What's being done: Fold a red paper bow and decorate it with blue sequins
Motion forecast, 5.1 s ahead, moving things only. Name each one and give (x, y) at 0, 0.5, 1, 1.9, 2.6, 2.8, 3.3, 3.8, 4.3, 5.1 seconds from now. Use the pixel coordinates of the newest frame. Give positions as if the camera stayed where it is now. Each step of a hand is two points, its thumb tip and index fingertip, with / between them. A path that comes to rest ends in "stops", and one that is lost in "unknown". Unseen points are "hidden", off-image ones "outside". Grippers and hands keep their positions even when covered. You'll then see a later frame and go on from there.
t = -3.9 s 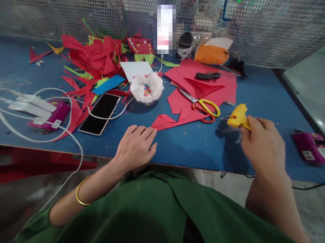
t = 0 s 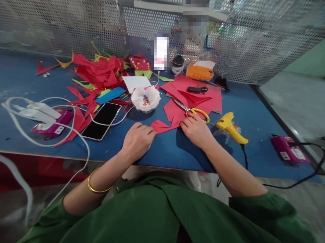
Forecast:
folded red paper bow: (169, 126) (167, 134) (160, 130) (170, 132) (169, 132) (169, 132) (169, 130) (168, 129) stops
left hand: (156, 133)/(155, 135) (161, 134)/(163, 133) (152, 129)/(156, 130) (161, 144)/(170, 136) (160, 150)/(167, 149) (164, 150)/(166, 151) (166, 147)/(165, 148) (164, 144)/(162, 147) stops
right hand: (183, 124)/(182, 125) (177, 136)/(171, 134) (202, 133)/(199, 130) (183, 141)/(177, 137) (173, 151)/(169, 150) (174, 151)/(171, 150) (176, 148)/(174, 149) (175, 147)/(175, 149) stops

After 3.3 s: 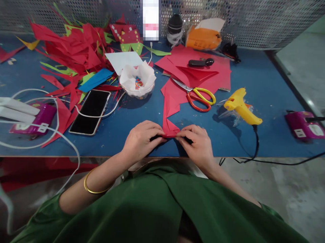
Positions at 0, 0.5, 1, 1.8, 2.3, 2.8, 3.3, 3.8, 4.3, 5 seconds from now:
left hand: (166, 136)/(165, 137) (164, 133)/(162, 136) (164, 133)/(161, 135) (163, 131)/(160, 135) (162, 131)/(160, 136) (164, 133)/(169, 131) (168, 145)/(172, 132) (168, 145)/(171, 133) (168, 145)/(168, 132) (166, 147)/(168, 134)
right hand: (177, 135)/(175, 136) (177, 134)/(176, 137) (177, 134)/(177, 137) (175, 133)/(178, 135) (175, 132)/(177, 135) (174, 132)/(177, 134) (181, 124)/(182, 134) (178, 119)/(177, 122) (190, 118)/(182, 116) (167, 159)/(167, 133)

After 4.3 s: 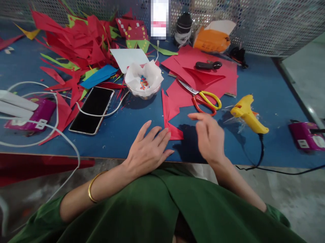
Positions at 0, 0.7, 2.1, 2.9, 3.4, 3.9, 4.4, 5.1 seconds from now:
folded red paper bow: (169, 118) (169, 119) (168, 117) (167, 121) (165, 123) (179, 124) (184, 116) (180, 124)
left hand: (172, 149)/(172, 135) (170, 151)/(172, 138) (172, 148)/(171, 133) (163, 136)/(168, 135) (158, 126)/(157, 118) (158, 113)/(159, 111) (182, 127)/(176, 117) (172, 133)/(176, 130)
right hand: (198, 124)/(189, 120) (171, 164)/(171, 137) (178, 157)/(175, 142) (168, 110)/(164, 108) (170, 107)/(168, 109) (197, 117)/(191, 122) (191, 122)/(188, 121) (189, 140)/(180, 134)

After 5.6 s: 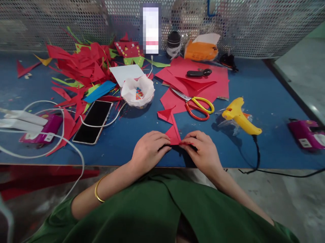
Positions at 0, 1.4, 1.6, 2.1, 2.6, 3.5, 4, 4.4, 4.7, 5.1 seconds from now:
folded red paper bow: (172, 126) (171, 124) (171, 123) (172, 124) (172, 123) (172, 124) (169, 124) (168, 126) (167, 118) (170, 114)
left hand: (171, 146)/(172, 145) (170, 141)/(169, 144) (170, 140)/(169, 144) (170, 139)/(168, 144) (171, 151)/(177, 143) (171, 155)/(173, 145) (170, 148)/(171, 148) (166, 144)/(169, 148) (171, 129)/(169, 135) (157, 79)/(163, 95)
right hand: (182, 143)/(181, 143) (180, 136)/(183, 140) (181, 136)/(183, 141) (181, 137)/(182, 140) (189, 141)/(185, 131) (184, 154)/(180, 141) (178, 145)/(174, 141) (178, 143)/(176, 143) (183, 135)/(177, 132) (178, 86)/(171, 91)

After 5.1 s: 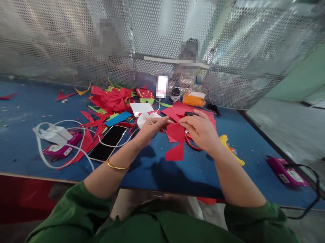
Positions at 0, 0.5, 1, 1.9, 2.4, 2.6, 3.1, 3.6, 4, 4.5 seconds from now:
folded red paper bow: (177, 140) (178, 141) (181, 141) (179, 133) (182, 135) (181, 136) (169, 137) (168, 136) (169, 140) (131, 112)
left hand: (171, 118)/(173, 127) (173, 129)/(171, 133) (171, 129)/(168, 135) (162, 117)/(166, 120) (170, 127)/(173, 125) (171, 128)/(174, 126) (173, 134)/(172, 139) (174, 132)/(172, 134) (176, 137)/(176, 140) (136, 100)/(135, 101)
right hand: (183, 123)/(178, 125) (174, 127)/(174, 130) (173, 129)/(174, 133) (188, 128)/(190, 133) (192, 126)/(192, 131) (191, 127)/(192, 132) (192, 120)/(188, 122) (176, 134)/(177, 129) (177, 131)/(176, 128) (171, 134)/(169, 131)

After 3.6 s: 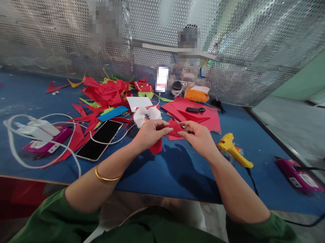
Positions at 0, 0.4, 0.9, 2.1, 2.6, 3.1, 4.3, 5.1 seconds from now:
yellow hot glue gun: (232, 148) (232, 148) (232, 148) (232, 148) (232, 148) (230, 144) (277, 144) (181, 148)
folded red paper bow: (168, 133) (168, 138) (124, 104) (113, 106) (121, 112) (138, 117) (142, 126) (143, 129)
white paper-lined bowl of sequins: (147, 115) (147, 115) (147, 115) (141, 114) (146, 118) (151, 123) stops
left hand: (174, 129)/(172, 132) (176, 134)/(177, 138) (129, 90)/(128, 91) (112, 96)/(112, 94) (123, 101)/(124, 99) (141, 111)/(144, 109) (152, 116)/(153, 116) (153, 122)/(156, 120)
right hand: (177, 132)/(178, 126) (178, 128)/(177, 125) (171, 132)/(168, 128) (153, 116)/(147, 115) (156, 130)/(157, 133) (214, 140)/(223, 135) (254, 144)/(254, 145) (162, 143)/(163, 141)

